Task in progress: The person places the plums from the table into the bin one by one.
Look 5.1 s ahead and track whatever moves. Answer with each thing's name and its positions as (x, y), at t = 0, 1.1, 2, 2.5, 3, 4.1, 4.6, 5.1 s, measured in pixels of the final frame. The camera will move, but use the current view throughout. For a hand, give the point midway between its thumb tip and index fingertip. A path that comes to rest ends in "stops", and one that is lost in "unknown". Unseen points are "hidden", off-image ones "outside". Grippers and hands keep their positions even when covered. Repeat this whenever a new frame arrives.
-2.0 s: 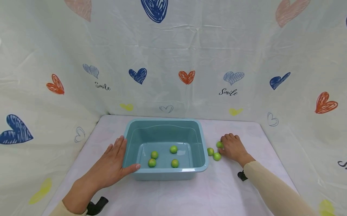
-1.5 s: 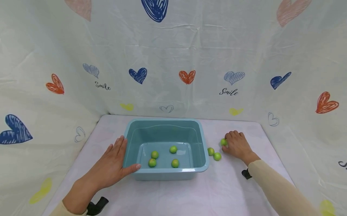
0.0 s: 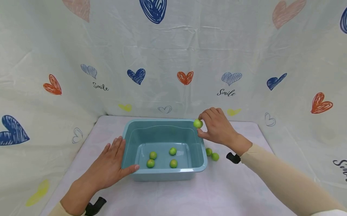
green plum: (198, 124) (171, 141) (167, 147) (164, 162) stops
green plum: (215, 157) (215, 157) (215, 157) (215, 157) (215, 157) (215, 157) (215, 156) (217, 149)
right hand: (199, 125) (170, 143) (167, 148) (167, 148) (167, 145) (214, 152) (215, 159) (217, 151)

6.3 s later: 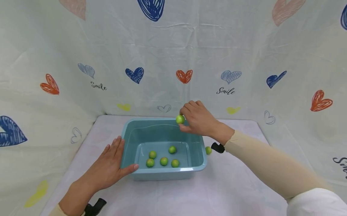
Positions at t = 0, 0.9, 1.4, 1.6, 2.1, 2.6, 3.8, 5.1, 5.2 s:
green plum: (180, 119) (158, 136) (158, 138) (159, 138) (159, 138) (160, 155) stops
right hand: (180, 120) (157, 137) (158, 139) (158, 139) (158, 139) (158, 139) (197, 116) (208, 153) (208, 153)

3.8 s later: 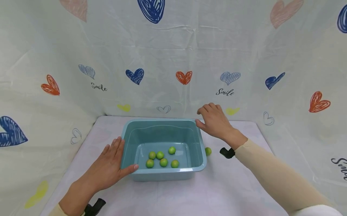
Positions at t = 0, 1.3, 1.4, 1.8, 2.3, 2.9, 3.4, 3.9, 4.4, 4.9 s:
green plum: (208, 151) (208, 151) (208, 151) (209, 149) (215, 146) (216, 138) (211, 126) (187, 128) (177, 138) (176, 141)
right hand: (197, 117) (208, 154) (208, 154) (210, 151) (216, 149) (217, 140) (212, 128) (188, 129) (176, 140) (176, 144)

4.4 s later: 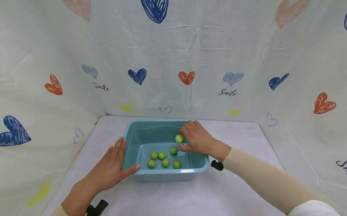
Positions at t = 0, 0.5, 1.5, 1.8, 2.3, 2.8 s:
green plum: (179, 139) (179, 142) (188, 147) stops
light blue plastic bin: (165, 150) (165, 150) (165, 150) (165, 150) (167, 150) (179, 149)
right hand: (179, 141) (178, 144) (178, 143) (185, 137) (200, 146) (214, 148)

